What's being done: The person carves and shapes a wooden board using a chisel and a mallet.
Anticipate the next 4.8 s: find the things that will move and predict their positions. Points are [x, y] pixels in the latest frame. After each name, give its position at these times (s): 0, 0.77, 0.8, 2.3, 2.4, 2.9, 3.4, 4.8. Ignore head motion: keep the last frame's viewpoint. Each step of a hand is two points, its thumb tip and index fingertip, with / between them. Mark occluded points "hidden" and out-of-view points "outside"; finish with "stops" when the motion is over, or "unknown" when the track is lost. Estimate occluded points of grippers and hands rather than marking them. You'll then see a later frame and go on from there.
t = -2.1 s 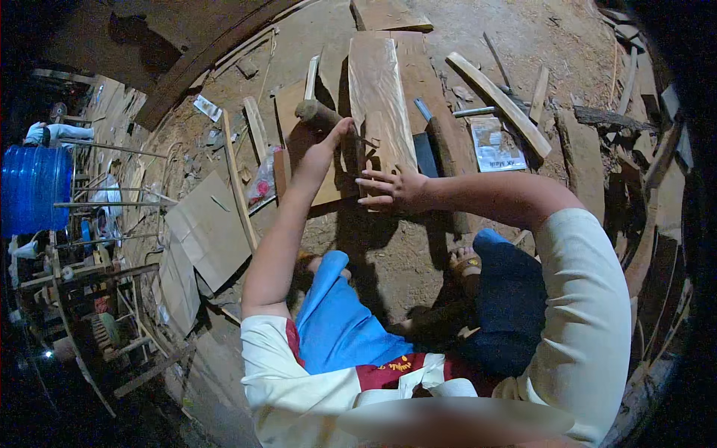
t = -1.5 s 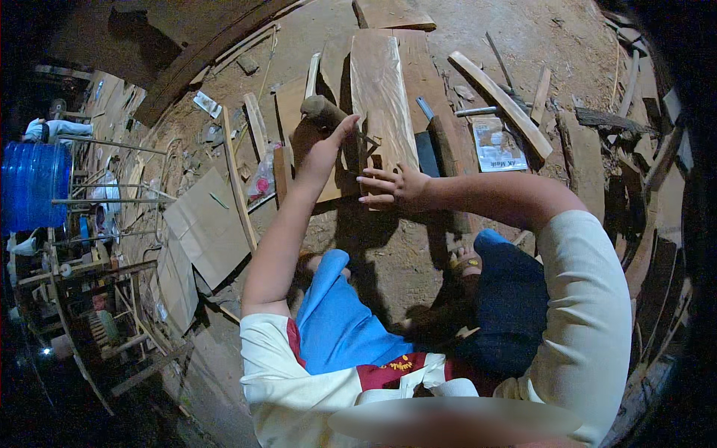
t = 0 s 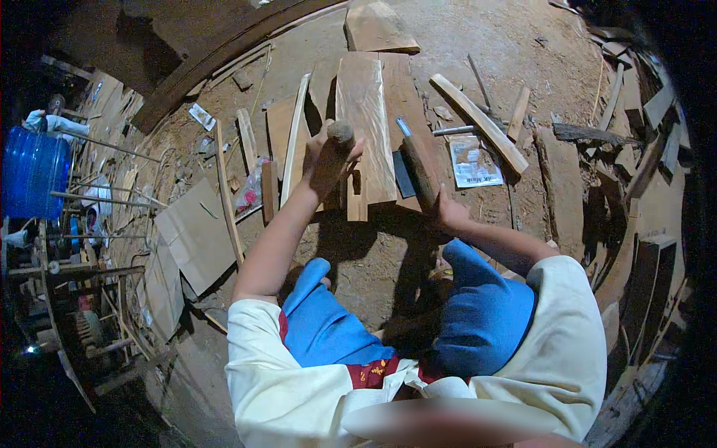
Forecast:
wooden-handled chisel: [341, 142] [350, 129] [351, 130] [343, 136] [347, 141] [333, 136] stops
wooden club mallet: [421, 177] [410, 49] [410, 35] [444, 147] [438, 148] [434, 157] stops
left hand: [359, 140]/[349, 146] [364, 135]/[350, 134] [363, 135]/[350, 134] [363, 141]/[348, 136] [367, 146]/[353, 139] [357, 141]/[347, 134] [352, 135]/[340, 132] [352, 134]/[343, 136]
right hand: [435, 221]/[447, 189] [460, 126]/[469, 101] [462, 116]/[467, 86] [462, 181]/[470, 165] [459, 184]/[466, 167] [452, 193]/[458, 174] [450, 195]/[458, 177] [447, 195]/[455, 179]

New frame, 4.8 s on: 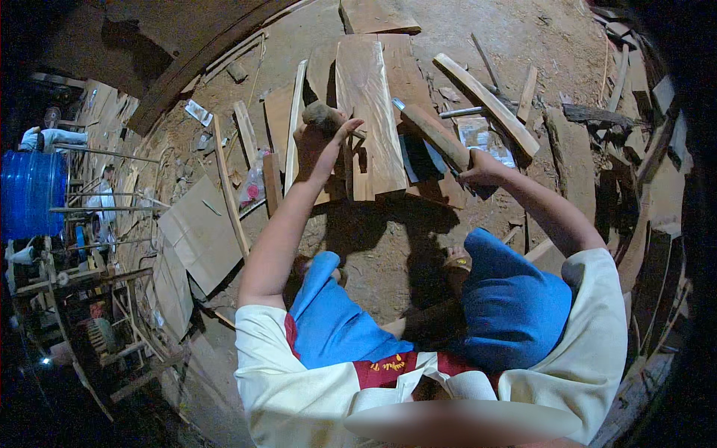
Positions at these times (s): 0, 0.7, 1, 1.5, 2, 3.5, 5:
wooden-handled chisel: [333, 122] [358, 103] [356, 101] [364, 110] [357, 111] [379, 117] [411, 133]
wooden club mallet: [441, 142] [506, 11] [403, 36] [465, 13] [448, 126] [432, 174] [432, 174]
short wooden piece with mortise slot: [362, 164] [362, 164] [362, 164] [362, 164] [362, 164] [360, 151] [378, 160]
left hand: [355, 122]/[345, 124] [375, 110]/[360, 116] [370, 114]/[357, 109] [383, 114]/[364, 115] [374, 121]/[360, 112] [380, 167]/[346, 134] [360, 177]/[374, 137]
right hand: [457, 181]/[465, 164] [487, 102]/[495, 74] [487, 123]/[493, 87] [476, 126]/[492, 101] [468, 167]/[482, 149] [383, 127]/[396, 117] [431, 135]/[430, 123]

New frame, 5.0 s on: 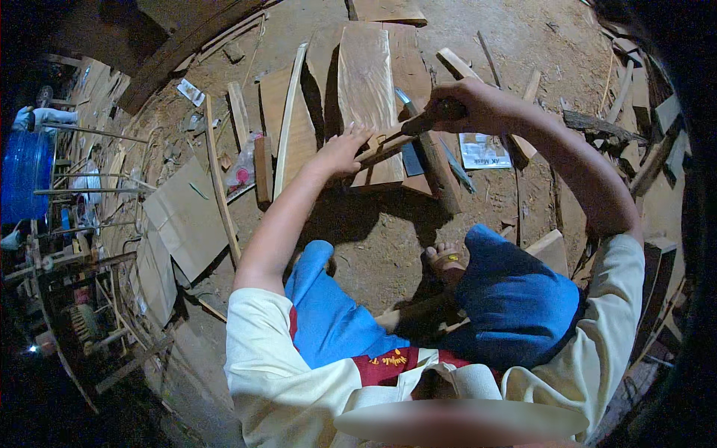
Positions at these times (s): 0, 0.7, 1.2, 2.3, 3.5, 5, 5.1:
wooden-handled chisel: [417, 124] [413, 122] [412, 129] [383, 136] [397, 125] [402, 116] [401, 116]
wooden club mallet: [439, 170] [439, 170] [439, 170] [439, 170] [452, 135] [478, 125] [497, 127]
left hand: [355, 166]/[373, 126] [357, 167]/[371, 129] [356, 167]/[371, 129] [402, 140]/[399, 137] [416, 133]/[410, 133] [413, 129]/[405, 123] [415, 128]/[405, 130]
right hand: [438, 128]/[438, 116] [431, 131]/[428, 120] [429, 138]/[437, 123] [451, 132]/[466, 101] [466, 173]/[474, 145] [515, 175]/[517, 143] [518, 172]/[524, 145]

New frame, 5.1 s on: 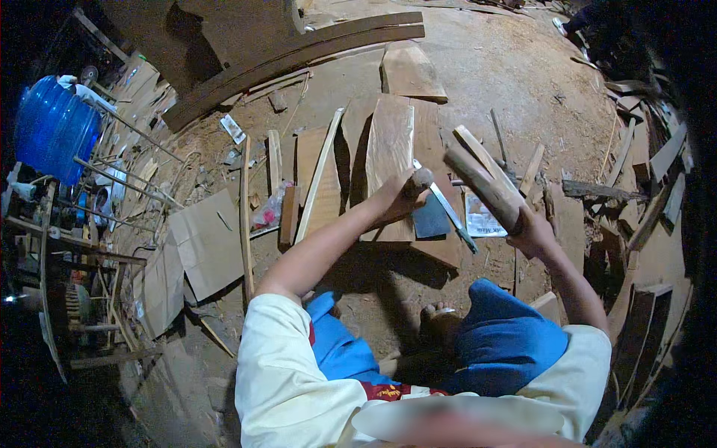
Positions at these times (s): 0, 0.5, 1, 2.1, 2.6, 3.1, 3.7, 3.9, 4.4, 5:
wooden-handled chisel: [417, 184] [412, 180] [410, 183] [432, 205] [434, 204] [442, 188] [439, 183] [432, 180] [408, 175] [398, 182]
wooden club mallet: [486, 190] [452, 200] [453, 213] [453, 213] [453, 213] [453, 213] [453, 213] [453, 213] [453, 213] [446, 207]
short wooden piece with mortise slot: [383, 213] [383, 213] [383, 213] [396, 205] stops
left hand: [427, 195]/[418, 195] [426, 192]/[422, 186] [416, 190]/[415, 192] [383, 222]/[381, 194] [385, 219]/[385, 187] [386, 217]/[386, 186] unknown
right hand: [513, 236]/[519, 212] [450, 236]/[465, 225] [453, 183]/[458, 186] [435, 215]/[441, 199] [445, 215]/[447, 203] [454, 184]/[464, 182] [448, 177]/[457, 178] [436, 172]/[447, 171] [405, 178]/[413, 164] [449, 232]/[466, 231]

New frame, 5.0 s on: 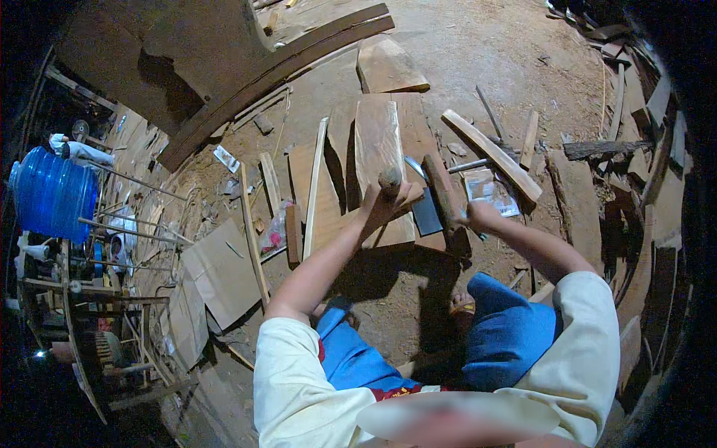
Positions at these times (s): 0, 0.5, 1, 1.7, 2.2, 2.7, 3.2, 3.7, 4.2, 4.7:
wooden-handled chisel: [389, 184] [398, 196] [391, 181] [387, 177] [387, 173] [390, 173] [389, 174] [390, 182] [384, 183] [383, 184]
wooden club mallet: [446, 198] [445, 197] [454, 192] [452, 186] [448, 169] [410, 109] [444, 94] [415, 164] [449, 137] [450, 188]
left hand: [406, 189]/[398, 194] [415, 195]/[408, 187] [404, 186]/[399, 191] [406, 181]/[398, 189] [405, 179]/[398, 187] [407, 184]/[400, 191] [403, 187]/[403, 191] [406, 182]/[400, 178] [403, 190]/[400, 188] [399, 185]/[393, 185]
right hand: [453, 223]/[471, 219] [460, 228]/[472, 216] [474, 225]/[482, 226] [474, 224]/[486, 206] [474, 202]/[483, 181] [474, 173]/[475, 131] [482, 175]/[486, 145] [489, 210]/[484, 177] [484, 190]/[487, 159] [453, 227]/[469, 217]

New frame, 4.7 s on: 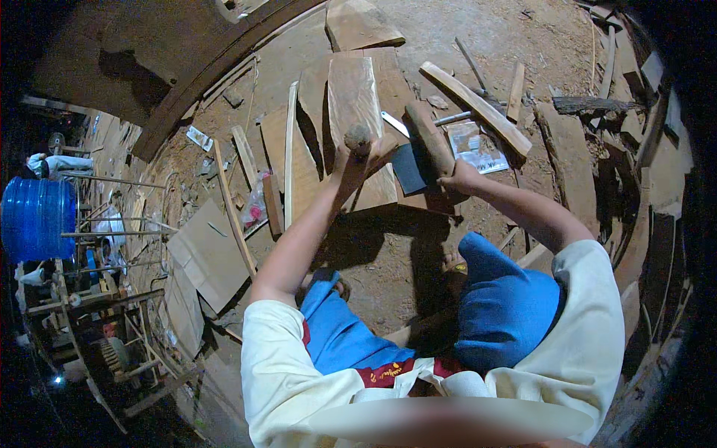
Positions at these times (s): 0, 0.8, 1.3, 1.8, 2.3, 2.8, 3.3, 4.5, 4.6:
wooden-handled chisel: [358, 144] [363, 144] [367, 158] [395, 193] [423, 152] [423, 148] [425, 152] [370, 143] [369, 134]
wooden club mallet: [432, 143] [417, 166] stops
short wooden piece with mortise slot: [366, 165] [366, 165] [362, 171] [366, 161] [369, 165] [370, 169] [369, 170] [352, 174] [352, 174]
left hand: [375, 143]/[369, 144] [384, 149]/[375, 147] [367, 174]/[358, 151] [367, 173]/[356, 148] [368, 179]/[359, 151] [370, 184]/[366, 154] [371, 185]/[365, 154] [397, 149]/[391, 135] [389, 142]/[381, 132]
right hand: [439, 183]/[456, 173] [389, 145]/[390, 116] [365, 168]/[363, 155] [420, 231]/[411, 225] [451, 150]/[448, 141] [460, 153]/[447, 135] [462, 158]/[445, 142] [350, 136]/[342, 97] [385, 108]/[386, 92]

